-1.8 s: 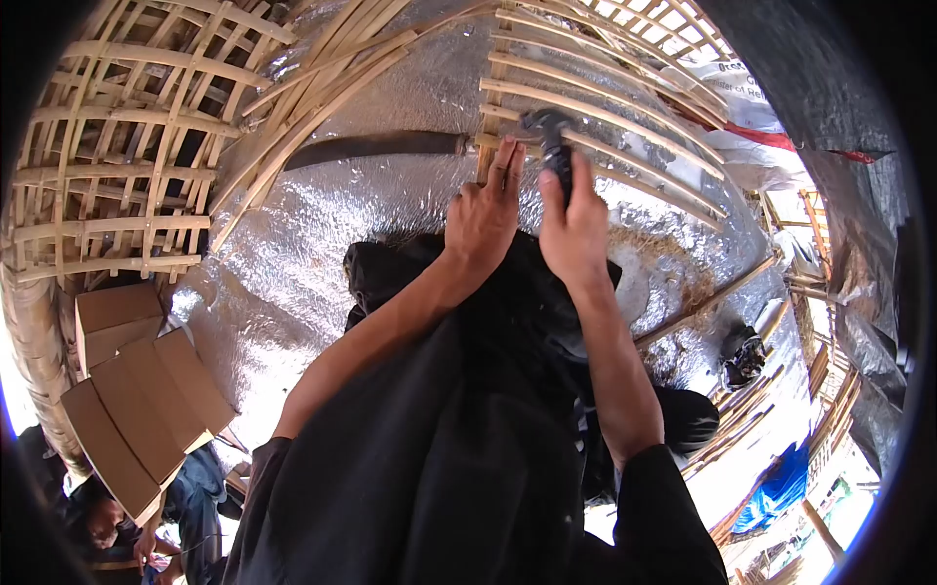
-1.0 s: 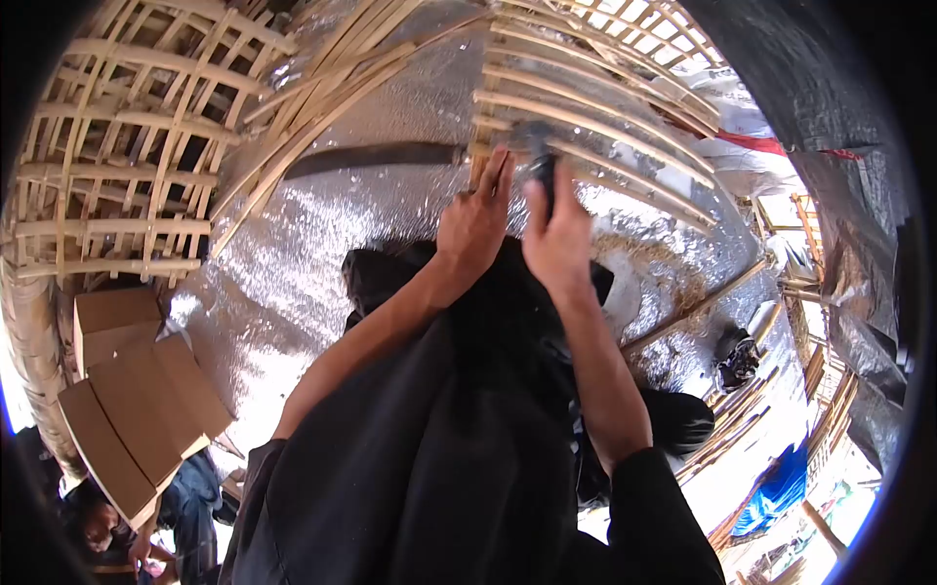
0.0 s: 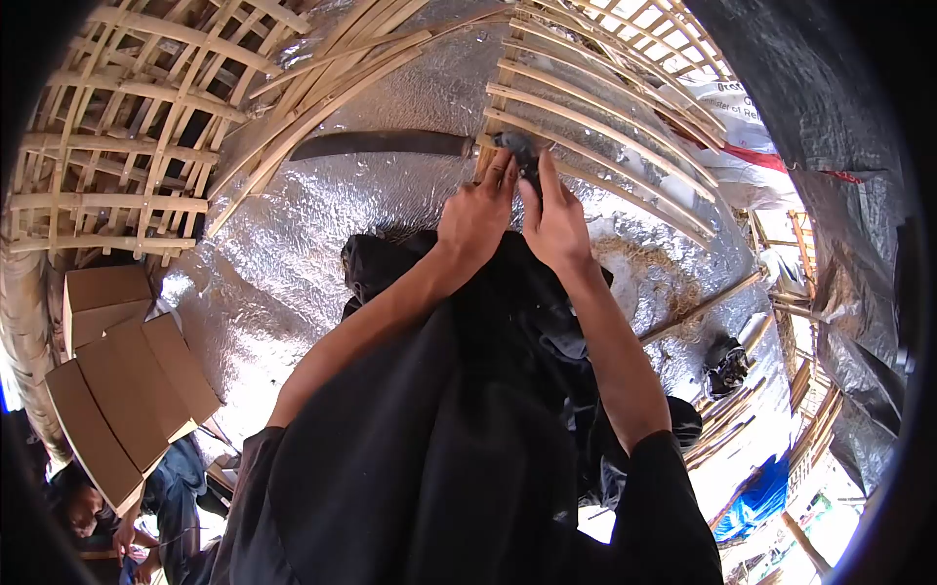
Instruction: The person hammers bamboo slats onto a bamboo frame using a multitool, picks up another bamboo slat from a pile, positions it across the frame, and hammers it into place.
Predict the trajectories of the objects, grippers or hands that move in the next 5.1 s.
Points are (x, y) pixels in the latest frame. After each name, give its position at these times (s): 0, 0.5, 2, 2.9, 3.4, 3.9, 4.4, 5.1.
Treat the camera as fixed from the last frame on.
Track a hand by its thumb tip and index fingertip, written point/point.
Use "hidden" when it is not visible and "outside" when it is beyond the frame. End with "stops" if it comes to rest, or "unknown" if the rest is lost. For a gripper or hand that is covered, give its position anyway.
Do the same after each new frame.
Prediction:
black hammer multitool: (526, 161) (531, 163) (522, 163) (560, 136) (539, 159) (535, 162) (554, 155) (566, 160)
yellowish bamboo slat: (602, 183) (602, 185) (599, 189) (618, 204) (611, 200) (606, 196) (610, 195) (618, 183)
left hand: (497, 199)/(513, 153) (496, 202)/(516, 153) (482, 197)/(504, 152) (485, 201)/(511, 156) (487, 201)/(511, 151) (486, 200)/(508, 157) (490, 205)/(511, 152) (487, 200)/(469, 133)
right hand: (523, 184)/(542, 152) (526, 186)/(546, 157) (532, 180)/(546, 151) (550, 159)/(551, 149) (542, 166)/(533, 171) (532, 181)/(537, 172) (538, 172)/(552, 168) (563, 176)/(578, 159)

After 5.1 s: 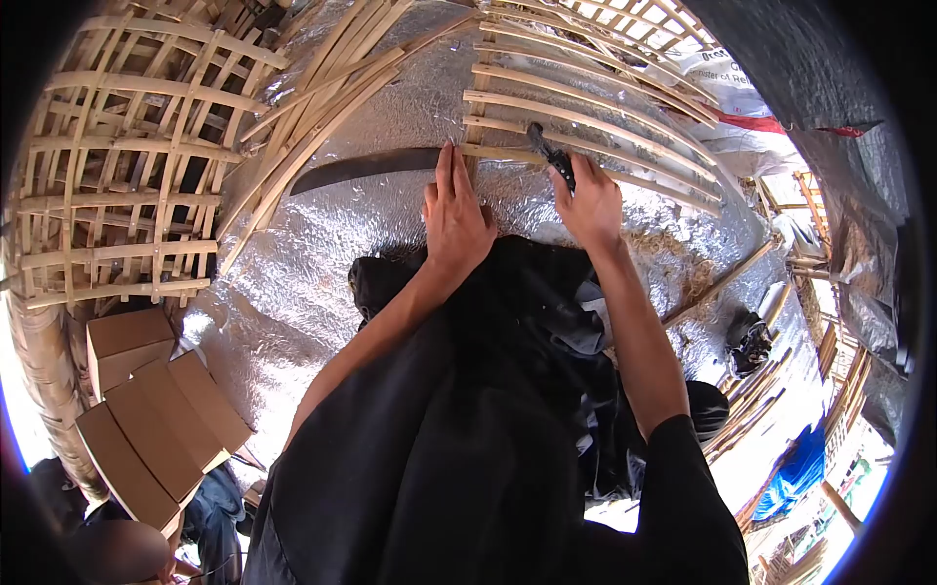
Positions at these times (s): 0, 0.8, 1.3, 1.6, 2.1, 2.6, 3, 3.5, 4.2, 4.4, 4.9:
black hammer multitool: (555, 156) (528, 158) (541, 172) (536, 176) (541, 170) (574, 174) (518, 185) (593, 185) (568, 161) (540, 170) (586, 185)
yellowish bamboo slat: (609, 173) (595, 166) (594, 163) (598, 163) (600, 166) (610, 168) (600, 167) (581, 165) (601, 170) (596, 170) (575, 168)
left hand: (482, 208)/(453, 145) (472, 175)/(461, 147) (480, 181)/(468, 148) (481, 181)/(470, 147) (484, 188)/(476, 182) (485, 183)/(495, 221) (475, 174)/(484, 209) (482, 180)/(484, 216) (474, 184)/(490, 207) (489, 198)/(503, 213) (477, 200)/(493, 220)
right hand: (554, 173)/(567, 154) (516, 191)/(537, 161) (529, 206)/(552, 176) (528, 208)/(553, 177) (532, 198)/(552, 175) (549, 208)/(552, 210) (511, 208)/(528, 208) (538, 199)/(548, 203) (552, 188)/(566, 193) (524, 198)/(541, 197) (528, 202)/(543, 203)

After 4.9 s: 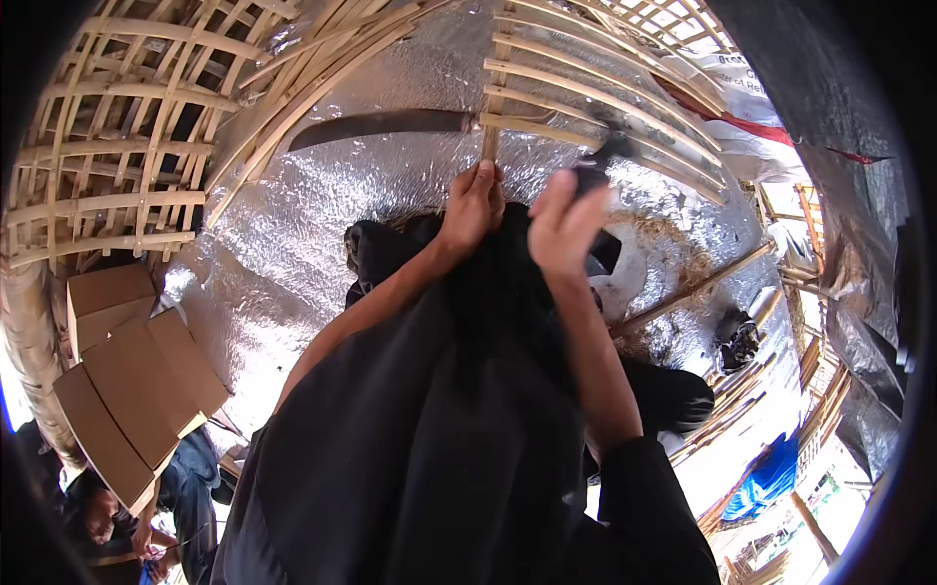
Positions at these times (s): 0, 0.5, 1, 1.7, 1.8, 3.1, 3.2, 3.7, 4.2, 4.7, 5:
black hammer multitool: (600, 158) (609, 157) (551, 146) (590, 191) (581, 187) (541, 133) (601, 143) (551, 135) (517, 136) (518, 122) (546, 99)
comb-shaped bamboo frame: (596, 88) (598, 88) (598, 83) (624, 66) (631, 65) (608, 74) (607, 83) (607, 81) (602, 77) (611, 68) (608, 72)
yellowish bamboo slat: (589, 142) (590, 145) (608, 153) (631, 157) (637, 155) (613, 155) (625, 167) (615, 158) stops
left hand: (484, 163)/(498, 185) (480, 160)/(499, 185) (489, 159)/(505, 184) (490, 145)/(504, 188) (493, 139)/(506, 182) (489, 140)/(500, 176) (483, 147)/(494, 184) (485, 138)/(500, 177) stops
right hand: (540, 168)/(554, 171) (557, 166)/(565, 169) (539, 173)/(558, 167) (571, 212)/(582, 214) (566, 208)/(577, 209) (538, 151)/(557, 153) (560, 164)/(571, 165) (526, 154)/(549, 145) (520, 155)/(542, 147) (518, 149)/(538, 133) (517, 150)/(542, 130)

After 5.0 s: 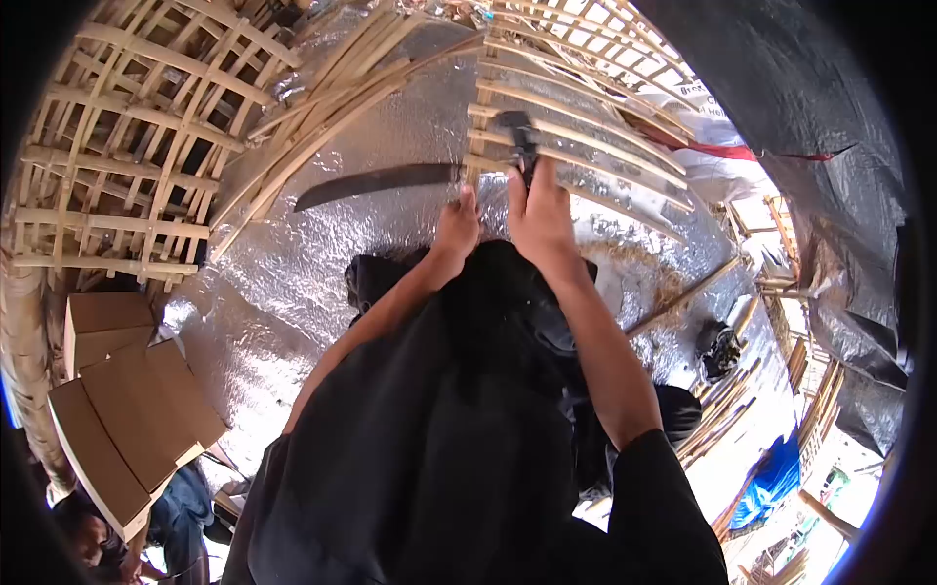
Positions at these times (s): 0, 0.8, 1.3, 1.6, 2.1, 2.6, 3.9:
comb-shaped bamboo frame: (575, 117) (581, 121) (574, 114) (573, 112) (575, 112) (622, 100) (623, 200)
yellowish bamboo slat: (583, 193) (579, 193) (578, 187) (577, 185) (577, 185) (614, 205) (556, 322)
left hand: (466, 181)/(475, 217) (466, 176)/(472, 215) (469, 177)/(474, 215) (469, 177)/(476, 216) (470, 179)/(474, 218) (482, 188)/(480, 229) (452, 288)/(430, 311)
right hand: (500, 191)/(521, 172) (607, 201)/(594, 202) (605, 192)/(595, 196) (603, 195)/(591, 204) (588, 219)/(591, 219) (548, 288)/(557, 266) (710, 155)/(710, 140)

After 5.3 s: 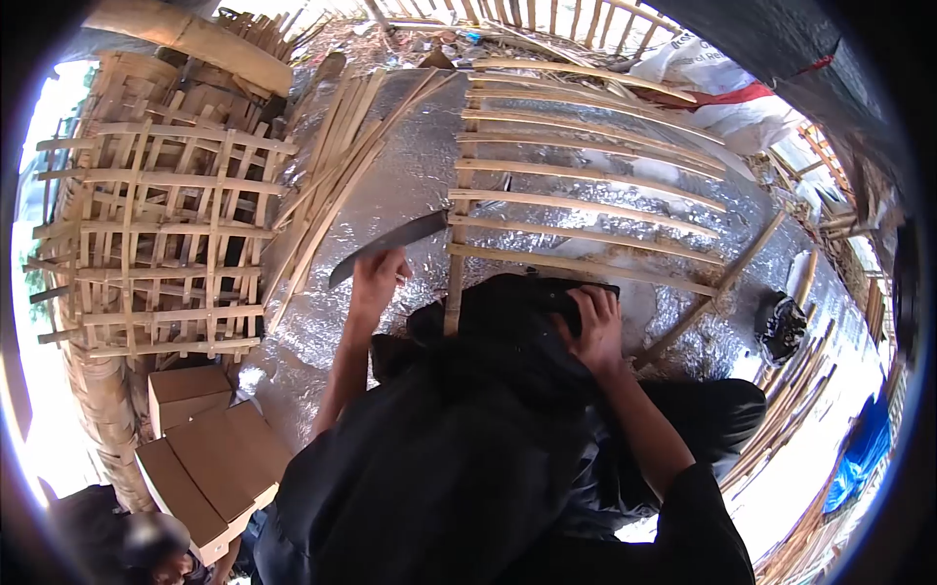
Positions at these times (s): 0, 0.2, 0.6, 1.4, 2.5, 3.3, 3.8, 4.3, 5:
comb-shaped bamboo frame: (578, 171) (578, 171) (578, 171) (578, 171) (578, 171) (578, 171) (578, 171) (580, 167) (593, 117)
brownish bamboo slat: hidden hidden (359, 169) (358, 160) (471, 203) (519, 247) (600, 241) (588, 290) (618, 350)
left hand: (398, 248)/(405, 265) (353, 193)/(341, 191) (359, 211)/(345, 208) (344, 198)/(339, 201) (479, 200)/(469, 193) (426, 228)/(450, 230) (433, 268)/(427, 272) (435, 250)/(462, 287) (398, 245)/(424, 288)
right hand: (559, 315)/(572, 290) (562, 312)/(574, 290) (562, 311)/(572, 288) (562, 311)/(573, 290) (559, 346)/(546, 326) (680, 260)/(668, 258) (738, 267)/(726, 274) (709, 261)/(691, 270) (508, 252)/(508, 228)

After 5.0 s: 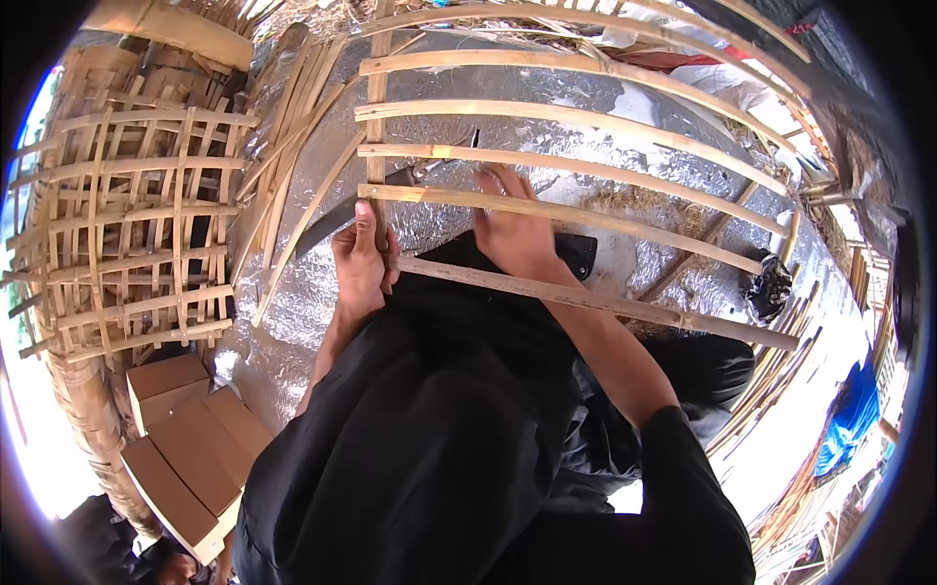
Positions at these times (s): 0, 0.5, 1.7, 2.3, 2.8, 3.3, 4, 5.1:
comb-shaped bamboo frame: (564, 70) (565, 65) (541, 90) (541, 112) (533, 107) stops
yellowish bamboo slat: (571, 214) (562, 184) (553, 174) stops
brownish bamboo slat: (600, 301) (591, 259) (563, 215) (550, 230) (550, 217) (547, 211) (553, 208) (551, 202)
left hand: (359, 200)/(389, 245) (393, 172)/(417, 215) (428, 176)/(422, 190) (421, 247)/(426, 249) (419, 227)/(427, 227) (429, 232)/(417, 219) (432, 245)/(406, 198) (428, 245)/(415, 190)
right hand: (477, 203)/(476, 177) (461, 249)/(463, 214) (474, 225)/(465, 204) (467, 240)/(466, 217) (476, 218)/(477, 195) (473, 213)/(458, 196) (484, 213)/(463, 196) (477, 209)/(470, 187)

